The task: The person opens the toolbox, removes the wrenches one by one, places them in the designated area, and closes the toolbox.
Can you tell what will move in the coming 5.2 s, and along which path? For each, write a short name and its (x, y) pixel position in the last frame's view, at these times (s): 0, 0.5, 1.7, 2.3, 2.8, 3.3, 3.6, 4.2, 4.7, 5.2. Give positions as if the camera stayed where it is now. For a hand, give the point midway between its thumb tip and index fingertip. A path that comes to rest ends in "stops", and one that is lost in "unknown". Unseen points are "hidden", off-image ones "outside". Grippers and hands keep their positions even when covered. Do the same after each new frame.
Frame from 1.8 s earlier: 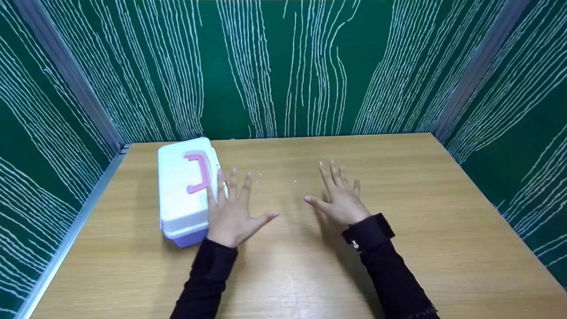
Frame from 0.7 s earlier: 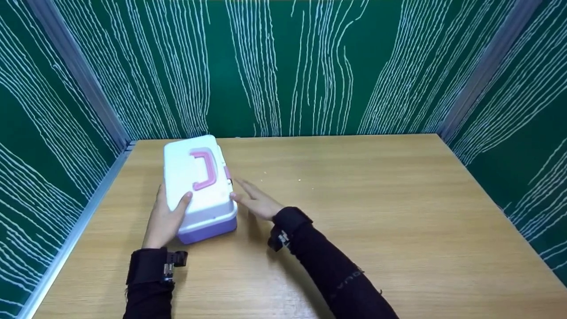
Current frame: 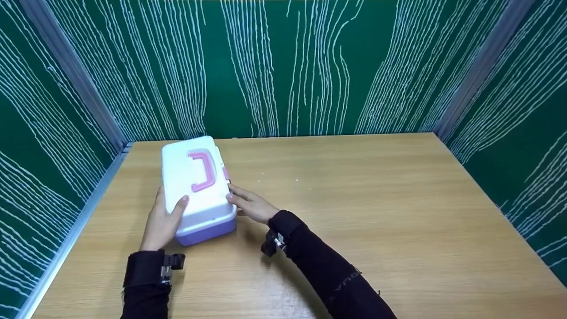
purple toolbox with white lid and pink handle: (198, 190) (215, 189) (274, 192) (299, 198) stops
left hand: (184, 187) (202, 186) (264, 186) (291, 191) (295, 191) (314, 201) (331, 214) (333, 217) stops
right hand: (239, 188) (255, 190) (313, 202) (340, 212) (344, 214) (349, 191) (346, 184) (341, 194) (344, 194) (346, 193)

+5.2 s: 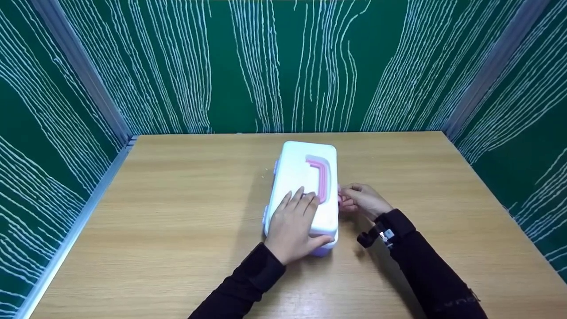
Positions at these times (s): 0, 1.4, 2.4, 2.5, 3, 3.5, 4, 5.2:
left hand: (338, 216) (338, 216) (337, 216) (337, 215) (349, 229) (346, 227) (343, 213) (291, 179)
right hand: (350, 191) (364, 192) (349, 197) stops

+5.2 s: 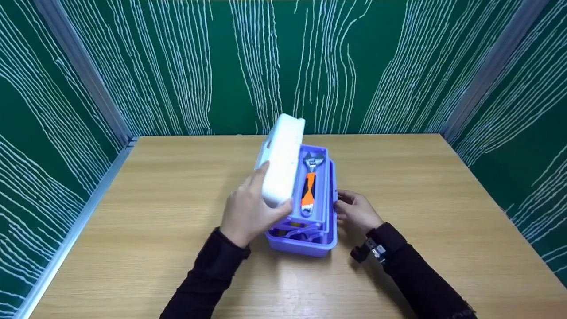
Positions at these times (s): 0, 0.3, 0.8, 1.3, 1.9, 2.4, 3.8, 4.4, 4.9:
purple toolbox with white lid and pink handle: (298, 194) (291, 193) (278, 194) (273, 195) (272, 197) stops
left hand: (291, 179) (269, 174) (232, 180) (213, 190) (212, 200) (213, 211) (213, 216) (206, 165) (243, 157)

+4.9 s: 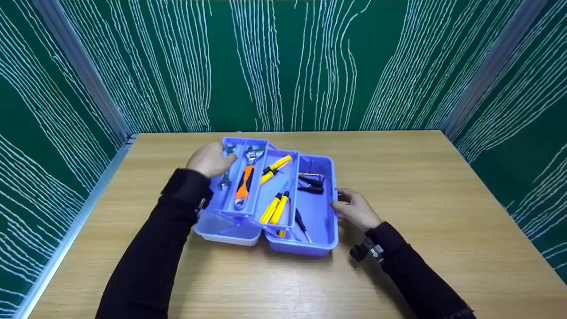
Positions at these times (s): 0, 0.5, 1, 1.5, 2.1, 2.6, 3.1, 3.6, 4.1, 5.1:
silver open-end wrench: (227, 167) (228, 165) (229, 164) (227, 164) (220, 165) (226, 149) (284, 165) (310, 185) (326, 185) (373, 172)
left hand: (242, 154) (244, 164) (245, 160) (242, 164) (237, 164) (240, 157) (290, 177) (316, 199) (313, 199) (217, 175)
right hand: (343, 196) (344, 196) (343, 195) (343, 195) (344, 195) (353, 181) (329, 176) (317, 193) (333, 183) (378, 169)

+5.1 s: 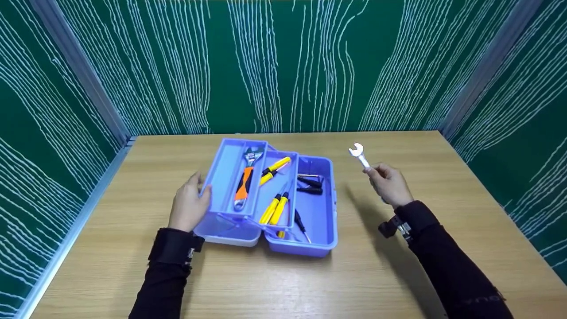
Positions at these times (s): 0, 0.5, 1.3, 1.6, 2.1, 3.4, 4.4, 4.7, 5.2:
silver open-end wrench: (371, 172) (371, 182) (368, 195) (366, 198) stops
left hand: (216, 176) (218, 184) (218, 185) (218, 185) (218, 185) (218, 184) (263, 169) (262, 182) (261, 184)
right hand: (376, 169) (378, 181) (377, 194) (377, 200) (377, 209) (339, 192) stops

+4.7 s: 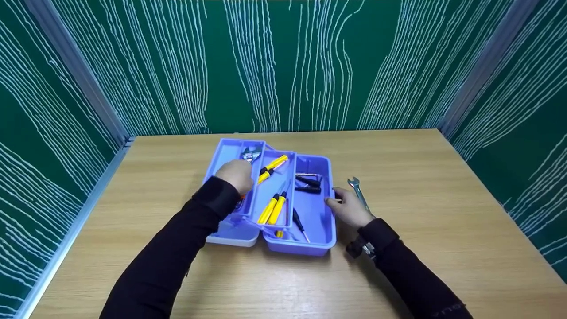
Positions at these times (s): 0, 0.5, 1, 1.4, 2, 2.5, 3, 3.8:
adjustable wrench with orange and black handle: (244, 176) (243, 176) (236, 173) (232, 171) (239, 163) (281, 181) (308, 196) (333, 192)
left hand: (259, 181) (258, 183) (257, 173) (254, 168) (255, 155) (293, 179) (320, 195) (310, 191)
right hand: (337, 193) (337, 193) (337, 194) (336, 195) (346, 183) (328, 180) (320, 186) (341, 182)

